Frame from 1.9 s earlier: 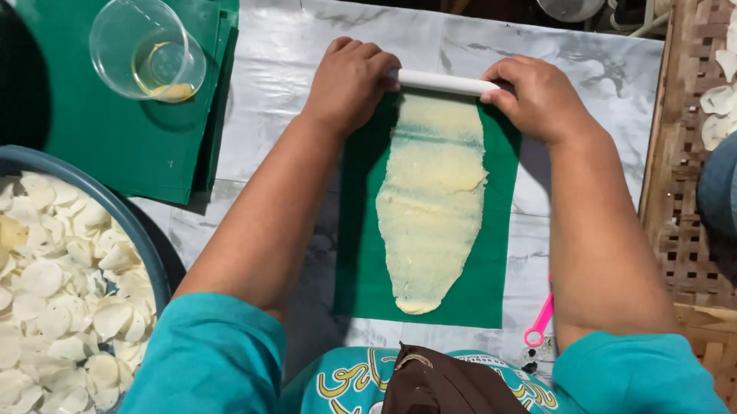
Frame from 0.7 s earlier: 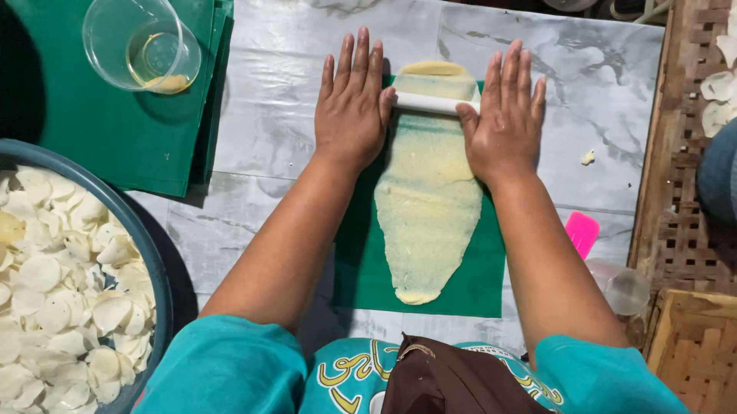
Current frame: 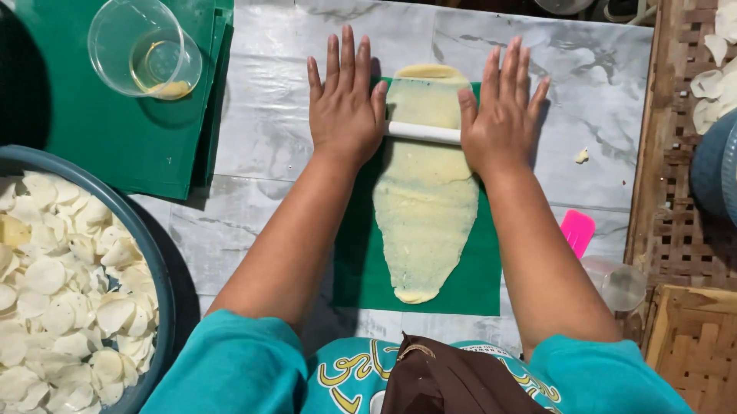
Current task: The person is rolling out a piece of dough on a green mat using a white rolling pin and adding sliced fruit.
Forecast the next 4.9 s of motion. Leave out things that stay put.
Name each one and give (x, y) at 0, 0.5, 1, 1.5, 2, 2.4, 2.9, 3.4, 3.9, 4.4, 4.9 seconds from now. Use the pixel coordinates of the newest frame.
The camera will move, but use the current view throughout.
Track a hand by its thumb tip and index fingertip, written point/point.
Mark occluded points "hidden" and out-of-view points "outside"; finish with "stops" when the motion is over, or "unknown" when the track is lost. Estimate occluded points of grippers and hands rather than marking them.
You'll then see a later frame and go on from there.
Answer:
white rolling pin: (424, 133) (420, 168) (417, 187) (417, 202) (410, 233) (415, 236) (415, 257) (406, 290) (415, 321) (416, 224) (414, 209)
left hand: (383, 84)/(364, 38) (368, 136)/(348, 99) (376, 150)/(354, 107) (366, 139)/(340, 97) (365, 224)/(340, 182) (378, 189)/(352, 145) (368, 210)/(337, 165) (376, 287)/(350, 237) (352, 320)/(362, 304) (377, 200)/(361, 158) (371, 174)/(359, 131)
right hand: (463, 89)/(497, 49) (472, 144)/(489, 111) (459, 166)/(488, 126) (472, 148)/(504, 114) (455, 228)/(480, 190) (458, 191)/(487, 152) (466, 216)/(494, 176) (447, 283)/(462, 244) (476, 328)/(467, 312) (452, 209)/(477, 167) (457, 182)/(478, 139)

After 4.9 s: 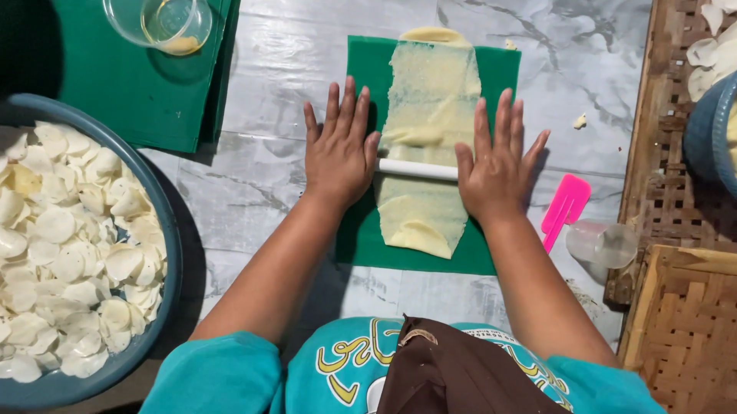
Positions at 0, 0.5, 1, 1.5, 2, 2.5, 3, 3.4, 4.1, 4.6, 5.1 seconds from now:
white rolling pin: (417, 169) (413, 239) (411, 231) (408, 256) (420, 235) (432, 136) (439, 115) (432, 77) (432, 31) (438, 44) (436, 72)
left hand: (376, 133)/(365, 90) (370, 228)/(363, 191) (368, 216)/(357, 175) (377, 226)/(367, 184) (370, 235)/(380, 216) (392, 90)/(377, 44) (385, 112)/(371, 71) (390, 48)/(371, 0) outside (388, 16)/outside (389, 69)/(376, 27)
right hand: (459, 143)/(481, 100) (455, 253)/(455, 228) (447, 238)/(467, 202) (443, 238)/(464, 200) (469, 249)/(465, 225) (456, 96)/(482, 50) (457, 121)/(490, 79) (461, 56)/(490, 15) (454, 5)/outside (473, 38)/(480, 18) (460, 84)/(487, 47)

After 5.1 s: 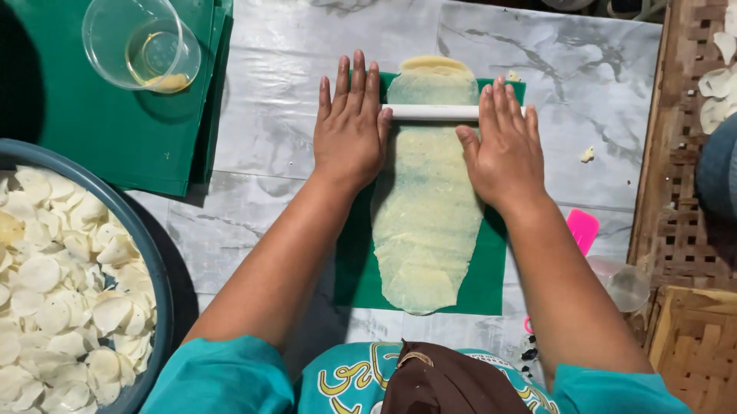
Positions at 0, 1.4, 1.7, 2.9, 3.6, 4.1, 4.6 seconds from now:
white rolling pin: (438, 113) (538, 262) (538, 262) (538, 262) (521, 261) (468, 234) (398, 185)
log-shaped piece of yellow dough: hidden hidden hidden (380, 201) (375, 206) (370, 211) (369, 190)
left hand: (387, 103)/(372, 59) (365, 200)/(343, 157) (358, 199)/(343, 157) (351, 196)/(343, 160) (394, 200)/(386, 159) (343, 186)/(310, 139) (340, 147)/(329, 101)
right hand: (462, 120)/(490, 79) (692, 258)/(701, 242) outside (377, 181)/(393, 164) (510, 256)/(536, 237) (469, 234)/(469, 206) (392, 187)/(387, 161)

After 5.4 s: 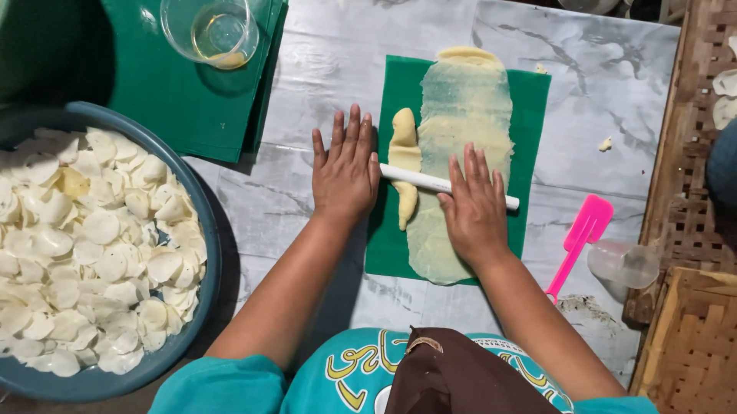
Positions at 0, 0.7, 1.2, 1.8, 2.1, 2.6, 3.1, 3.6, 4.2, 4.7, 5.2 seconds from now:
white rolling pin: (430, 183) (428, 160) (428, 152) (419, 167) (416, 176) (422, 214) (407, 205) (406, 166) (401, 199) (404, 168) (398, 200)
left hand: (376, 158)/(369, 117) (382, 130)/(373, 87) (379, 109)/(364, 69) (371, 109)/(354, 69) (372, 130)/(356, 91) (365, 177)/(354, 139) (369, 161)/(358, 124) (373, 145)/(369, 112) (370, 169)/(365, 129) (371, 116)/(359, 71) (367, 174)/(361, 136)
right hand: (440, 195)/(452, 161) (439, 169)/(461, 128) (441, 156)/(453, 121) (430, 145)/(448, 108) (428, 168)/(442, 129) (436, 215)/(440, 183) (424, 190)/(435, 150) (439, 180)/(440, 155) (427, 201)/(448, 164) (435, 127)/(455, 86) (426, 199)/(445, 161)

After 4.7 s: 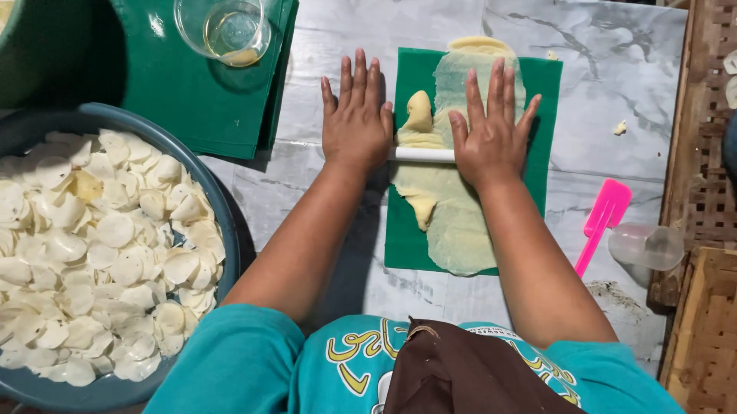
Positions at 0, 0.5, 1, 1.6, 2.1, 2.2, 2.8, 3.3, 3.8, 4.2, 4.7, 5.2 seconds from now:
white rolling pin: (426, 155) (422, 185) (429, 144) (416, 214) (414, 178) (413, 188) (433, 163) (425, 187) (426, 173) (423, 207) (422, 182) (415, 214)
left hand: (387, 107)/(373, 62) (385, 165)/(378, 126) (383, 73)/(365, 30) (381, 194)/(380, 160) (380, 130)/(365, 88) (380, 152)/(369, 113) (393, 121)/(382, 76) (388, 163)/(382, 121) (394, 130)/(384, 91) (391, 195)/(387, 158) (387, 141)/(374, 96) (382, 159)/(364, 117)
right hand: (452, 115)/(471, 72) (446, 188)/(464, 148) (453, 94)/(474, 54) (449, 225)/(444, 201) (435, 154)/(456, 116) (433, 175)/(452, 137) (473, 140)/(477, 110) (455, 177)/(474, 142) (458, 149)/(477, 113) (451, 222)/(451, 194) (449, 156)/(472, 119) (454, 172)/(472, 140)

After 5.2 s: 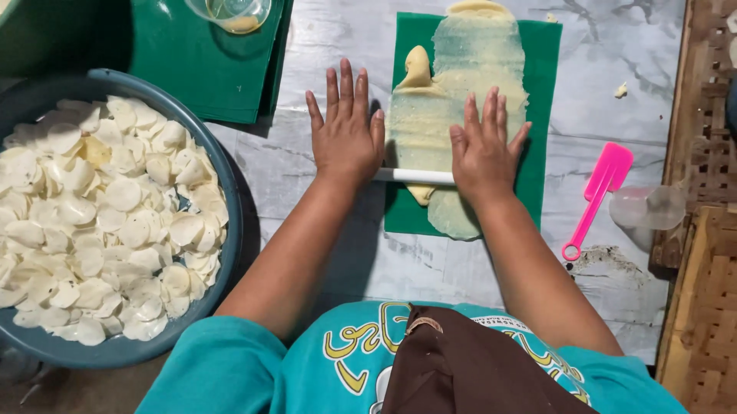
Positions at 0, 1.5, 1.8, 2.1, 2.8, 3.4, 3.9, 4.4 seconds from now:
white rolling pin: (416, 176) (424, 137) (429, 108) (419, 102) (427, 64) (422, 69) (422, 85) (422, 91)
left hand: (382, 119)/(364, 78) (393, 111)/(379, 75) (389, 37)/(371, 10) (425, 43)/(408, 46) (398, 58)/(394, 17) (392, 51)/(382, 18) (393, 80)/(388, 43) (387, 66)/(381, 35)
right hand: (454, 133)/(472, 100) (454, 129)/(486, 90) (462, 46)/(486, 9) (448, 105)/(452, 94) (465, 74)/(465, 38) (447, 61)/(467, 24) (442, 99)/(469, 56) (452, 89)/(472, 56)

